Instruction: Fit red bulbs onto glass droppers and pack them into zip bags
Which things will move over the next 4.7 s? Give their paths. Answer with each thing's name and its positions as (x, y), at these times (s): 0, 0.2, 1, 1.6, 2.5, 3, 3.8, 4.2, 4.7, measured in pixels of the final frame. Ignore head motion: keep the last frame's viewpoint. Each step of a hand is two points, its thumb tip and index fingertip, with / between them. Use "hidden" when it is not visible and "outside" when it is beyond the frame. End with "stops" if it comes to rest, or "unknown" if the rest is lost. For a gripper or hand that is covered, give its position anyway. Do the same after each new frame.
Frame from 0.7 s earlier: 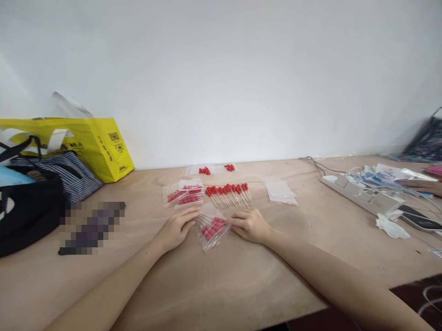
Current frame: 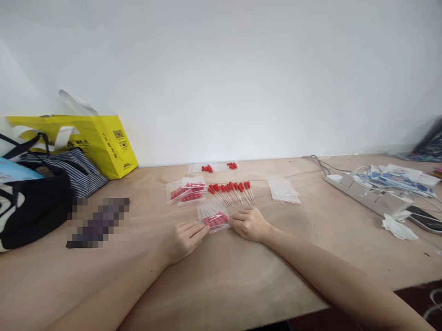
clear zip bag of red-bulb droppers: (213, 217) (213, 217) (210, 215) (210, 216) (212, 215) (209, 215) (211, 218) (213, 217) (260, 180)
left hand: (203, 233)/(211, 232) (204, 231)/(208, 231) (213, 228)/(215, 229) (215, 228)/(215, 231) (200, 228)/(204, 228) (201, 228)/(208, 228) (204, 234)/(201, 236) (196, 228)/(202, 222) (197, 222)/(203, 220)
right hand: (231, 223)/(231, 225) (229, 223)/(229, 225) (223, 227)/(223, 227) (223, 226)/(223, 226) (224, 223)/(222, 225) (212, 226)/(215, 227) (222, 229)/(230, 228) (230, 220)/(227, 224) (269, 180)/(270, 183)

